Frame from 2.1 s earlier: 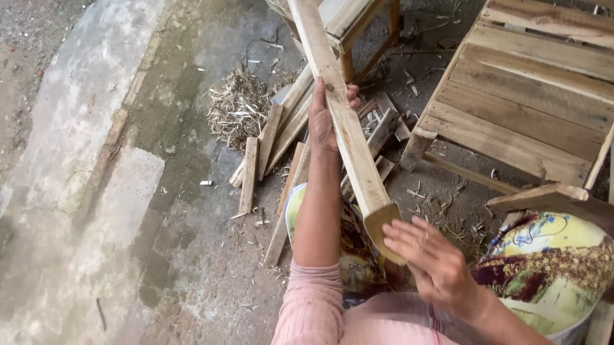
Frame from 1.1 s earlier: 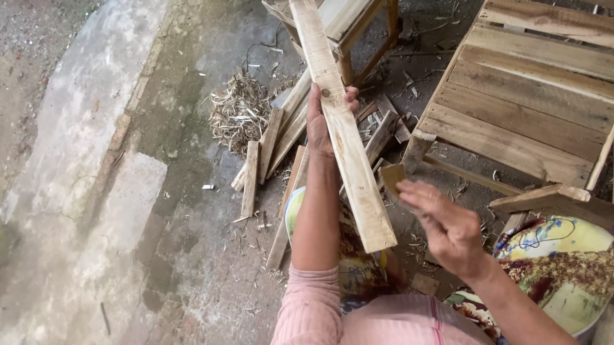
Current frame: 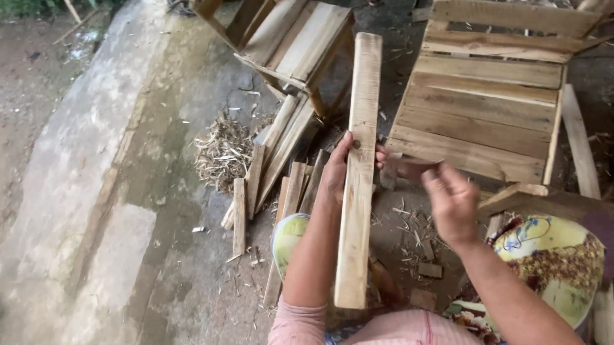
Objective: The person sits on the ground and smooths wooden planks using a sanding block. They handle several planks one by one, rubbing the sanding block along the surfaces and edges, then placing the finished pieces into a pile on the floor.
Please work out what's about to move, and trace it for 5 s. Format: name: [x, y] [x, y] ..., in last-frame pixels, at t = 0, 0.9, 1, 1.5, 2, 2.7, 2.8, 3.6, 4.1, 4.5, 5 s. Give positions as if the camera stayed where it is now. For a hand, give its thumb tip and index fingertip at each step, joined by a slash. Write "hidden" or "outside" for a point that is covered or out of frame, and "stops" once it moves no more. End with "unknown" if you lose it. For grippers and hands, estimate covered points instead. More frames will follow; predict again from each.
pale wooden plank with a knot: [361, 165] [506, 193] [514, 196] [494, 178] [498, 176] [504, 158] [488, 162] [492, 170] [496, 171] [500, 168] [512, 165]
maroon sandpaper with tan backing: [416, 172] [546, 159] [562, 163] outside [542, 128] outside outside [524, 123] [546, 117] outside [548, 133]
left hand: [349, 134]/[384, 147] [454, 229]/[461, 214] [449, 259]/[455, 226] [438, 242]/[426, 210] [421, 240]/[425, 214] [414, 239]/[419, 210] [427, 240]/[433, 220] [430, 251]/[430, 219] [429, 252]/[429, 217] [428, 251]/[434, 219] [444, 275]/[441, 213]
right hand: [418, 177]/[410, 163] [563, 170]/[557, 161] [580, 171]/[575, 164] outside/[612, 175] [548, 153]/[526, 137] outside outside [524, 141]/[509, 143] [528, 137]/[530, 136] outside [574, 134]/[556, 119]

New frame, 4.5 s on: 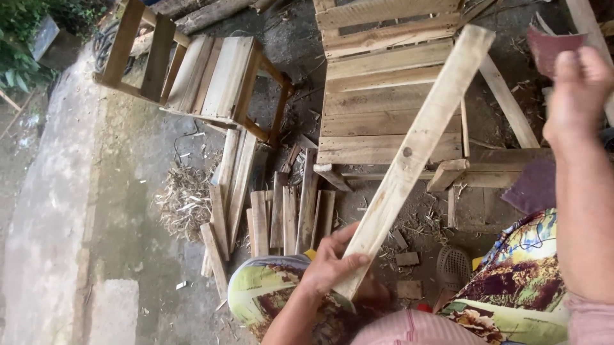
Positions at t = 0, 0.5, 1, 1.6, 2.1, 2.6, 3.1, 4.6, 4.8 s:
pale wooden plank with a knot: [411, 160] [419, 154] [406, 147] [421, 162] [423, 158] [425, 164] [389, 138] [294, 238] [284, 250]
maroon sandpaper with tan backing: [554, 50] [440, 115] [431, 114] [497, 34] [467, 70] [465, 75] [490, 85] [309, 228] [310, 235]
left hand: [366, 262]/[371, 224] [390, 280]/[377, 214] [381, 270]/[368, 211] [369, 288]/[376, 229] [376, 285]/[372, 225] [377, 277]/[365, 221] [371, 275]/[361, 217] [291, 231]/[285, 219] [266, 252]/[273, 240]
right hand: [567, 58]/[571, 76] [460, 112]/[443, 101] [455, 138]/[435, 130] [500, 56]/[487, 52] [462, 87]/[462, 86] [468, 80]/[459, 82] [533, 88]/[504, 59] [324, 238]/[310, 228] [328, 244]/[313, 232]

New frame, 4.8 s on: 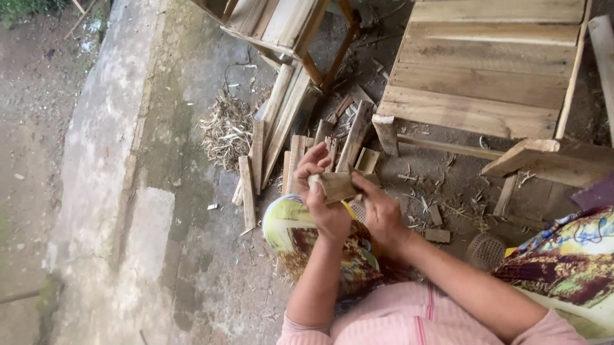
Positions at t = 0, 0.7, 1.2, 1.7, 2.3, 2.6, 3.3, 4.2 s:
pale wooden plank with a knot: [336, 186] [342, 188] [347, 190] [346, 201] [348, 199] [356, 200] [243, 255] [441, 173]
maroon sandpaper with tan backing: [353, 184] [328, 199] [334, 198] [368, 186] [366, 183] [394, 187] [371, 213] [582, 129]
left hand: [318, 182]/[325, 173] [318, 197]/[321, 189] [317, 197]/[319, 189] [322, 204]/[322, 197] [316, 204]/[320, 199] [339, 195]/[334, 193] [150, 332]/[167, 322] [276, 209]/[292, 185]
right hand: [369, 197]/[357, 181] [357, 218]/[334, 200] [350, 230]/[332, 217] [378, 207]/[367, 192] [374, 202]/[357, 183] [399, 203]/[389, 187] [385, 209]/[373, 198] [610, 141]/[611, 109]

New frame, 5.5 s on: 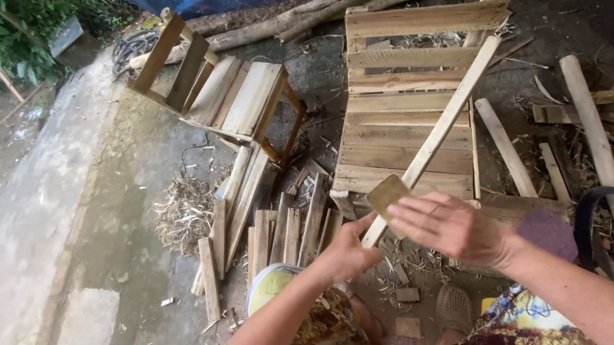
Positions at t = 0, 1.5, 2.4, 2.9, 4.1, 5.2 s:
pale wooden plank with a knot: [436, 137] [425, 123] [423, 154] [426, 148] [469, 162] [421, 149]
maroon sandpaper with tan backing: [390, 198] [572, 110] [538, 98] [521, 83] [447, 209] [424, 120]
left hand: [381, 260]/[377, 214] [335, 211]/[332, 174] [328, 225]/[336, 189] [331, 220]/[329, 189] [339, 238]/[352, 200] [365, 271]/[367, 223]
right hand: [410, 225]/[393, 223] [591, 116]/[602, 106] [534, 100]/[540, 126] [512, 90]/[504, 99] [457, 210]/[443, 207] [431, 144]/[417, 140]

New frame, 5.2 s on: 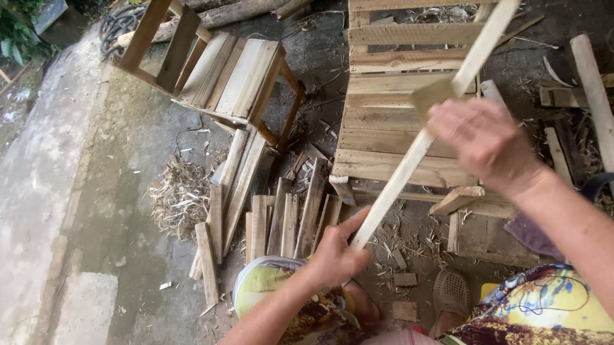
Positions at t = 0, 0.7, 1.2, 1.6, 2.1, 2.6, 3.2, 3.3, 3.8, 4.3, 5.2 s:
pale wooden plank with a knot: [430, 131] [457, 174] [428, 181] [429, 194] [424, 193] [421, 179] [422, 178] [418, 178] [388, 187] [316, 291] [391, 248]
maroon sandpaper with tan backing: [435, 100] [576, 74] [516, 92] [492, 105] [445, 137] [408, 165] [475, 103] [465, 105] [403, 140] [399, 207] hidden
left hand: [368, 258]/[370, 209] [371, 289]/[382, 241] [387, 286]/[391, 252] [399, 272]/[409, 256] [396, 276]/[398, 255] [398, 268]/[387, 239] [390, 270]/[376, 225] [392, 271]/[376, 226] [360, 321]/[352, 272] outside/[253, 342] [389, 246]/[402, 211]
right hand: [441, 126]/[426, 121] [581, 91]/[567, 80] [540, 103]/[520, 94] [503, 117]/[491, 113] [458, 153]/[440, 146] [426, 177]/[413, 187] [478, 116]/[467, 113] [475, 119]/[461, 113] [425, 152]/[412, 153] [417, 220]/[409, 209] [389, 215]/[382, 216]

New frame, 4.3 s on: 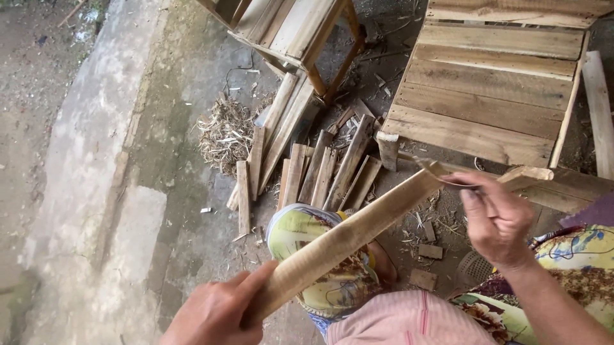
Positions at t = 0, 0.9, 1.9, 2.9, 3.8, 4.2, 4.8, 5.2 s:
pale wooden plank with a knot: [345, 240] [433, 213] [398, 189] [381, 201] [367, 196] [359, 190] [354, 195] [363, 197]
maroon sandpaper with tan backing: [449, 176] hidden [412, 199] [418, 209] [391, 200] [383, 186] [368, 184] [401, 194]
left hand: [258, 315]/[281, 269] [430, 212]/[457, 177] [394, 190]/[388, 172] [355, 200]/[353, 182] [355, 184]/[356, 175] [366, 186]/[356, 182] [327, 188]/[334, 187] [335, 192]/[342, 188]
right hand: [467, 193]/[460, 180] [432, 185]/[424, 185] [422, 204]/[412, 192] [424, 216]/[415, 209] [399, 207]/[392, 200] [396, 214]/[386, 206] [379, 206]/[366, 198] [402, 202]/[401, 197]

